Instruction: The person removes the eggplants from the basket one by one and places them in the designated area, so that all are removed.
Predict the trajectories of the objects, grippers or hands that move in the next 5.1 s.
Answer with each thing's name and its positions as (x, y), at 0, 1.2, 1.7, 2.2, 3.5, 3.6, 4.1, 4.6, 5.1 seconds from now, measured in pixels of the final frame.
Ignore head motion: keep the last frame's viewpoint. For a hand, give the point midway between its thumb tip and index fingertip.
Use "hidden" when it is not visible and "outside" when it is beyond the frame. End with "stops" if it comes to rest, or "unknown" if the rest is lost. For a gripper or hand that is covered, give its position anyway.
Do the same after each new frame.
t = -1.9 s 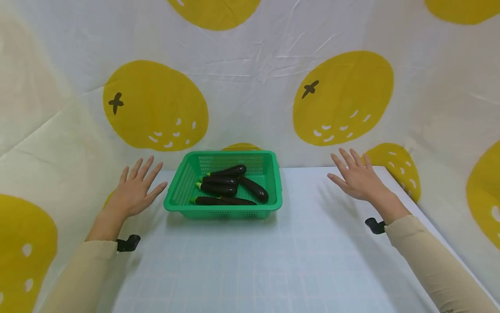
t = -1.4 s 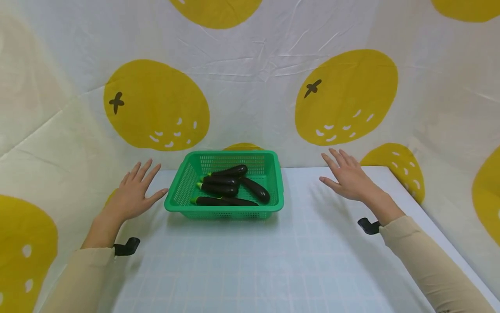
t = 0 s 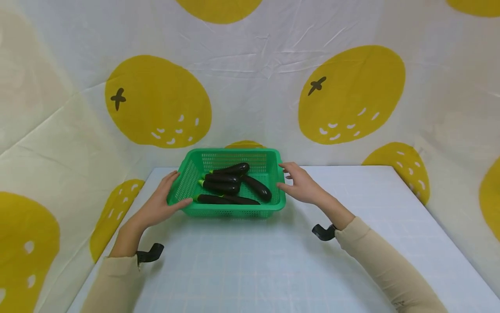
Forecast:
dark purple eggplant: (257, 187) (251, 183) (250, 182) (249, 182) (252, 183) (251, 182) (256, 182) (266, 177) (281, 173)
right hand: (277, 174) (253, 185) (255, 194) (256, 196) (254, 186) (254, 186) (258, 186) (269, 181) (284, 178)

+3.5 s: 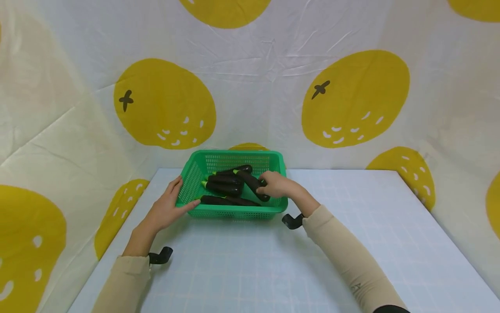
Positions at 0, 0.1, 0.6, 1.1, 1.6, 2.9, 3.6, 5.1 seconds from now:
dark purple eggplant: (254, 184) (253, 184) (258, 183) (268, 179) (283, 175) (303, 188) stops
right hand: (257, 188) (256, 187) (260, 187) (271, 183) (287, 180) (308, 194) (304, 200) (294, 186)

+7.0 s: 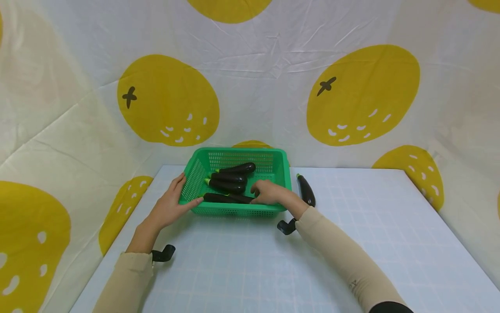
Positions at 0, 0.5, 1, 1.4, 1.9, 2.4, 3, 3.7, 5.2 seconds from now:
dark purple eggplant: (243, 199) (243, 199) (244, 198) (248, 197) (252, 189) (261, 174) (286, 170) (311, 175) (323, 188)
right hand: (249, 199) (248, 202) (250, 200) (252, 198) (256, 193) (264, 180) (288, 175) (314, 182) (324, 193)

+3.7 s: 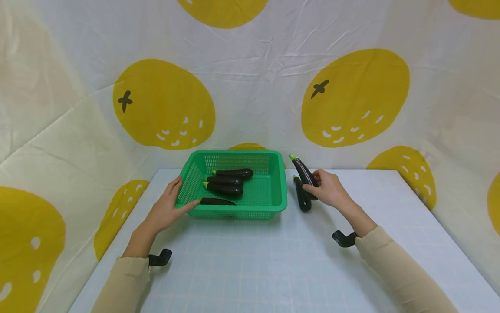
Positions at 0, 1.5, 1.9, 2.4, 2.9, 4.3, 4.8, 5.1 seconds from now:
dark purple eggplant: (305, 177) (317, 189) stops
right hand: (309, 183) (319, 194) (320, 194) (322, 194) (316, 190) (246, 190) (228, 191) (222, 193)

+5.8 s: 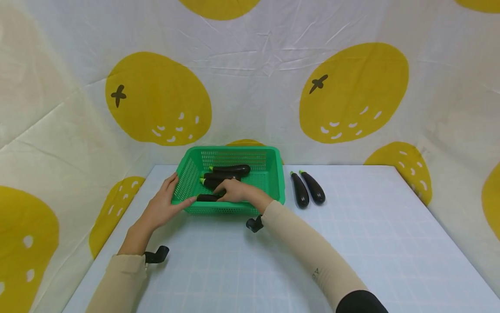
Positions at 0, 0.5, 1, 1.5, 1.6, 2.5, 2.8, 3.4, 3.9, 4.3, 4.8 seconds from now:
dark purple eggplant: (211, 198) (216, 202) (214, 201) (221, 194) (222, 192) (245, 180) (256, 177) (290, 174) (316, 177) (329, 179) (331, 184)
right hand: (212, 199) (216, 202) (217, 203) (222, 193) (224, 192) (245, 182) (255, 179) (289, 178) (315, 179) (327, 181) (331, 185)

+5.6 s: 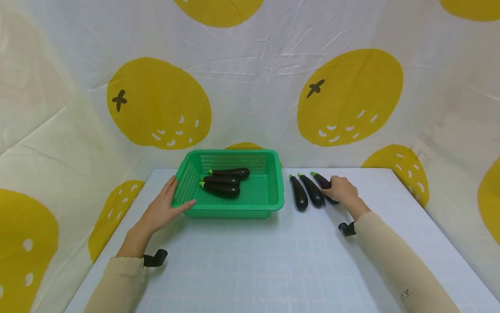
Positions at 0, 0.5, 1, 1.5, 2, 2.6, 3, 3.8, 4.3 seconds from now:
right hand: (328, 191) (331, 189) (333, 188) (326, 182) (307, 181) (292, 179) (279, 181) (256, 187) (243, 189)

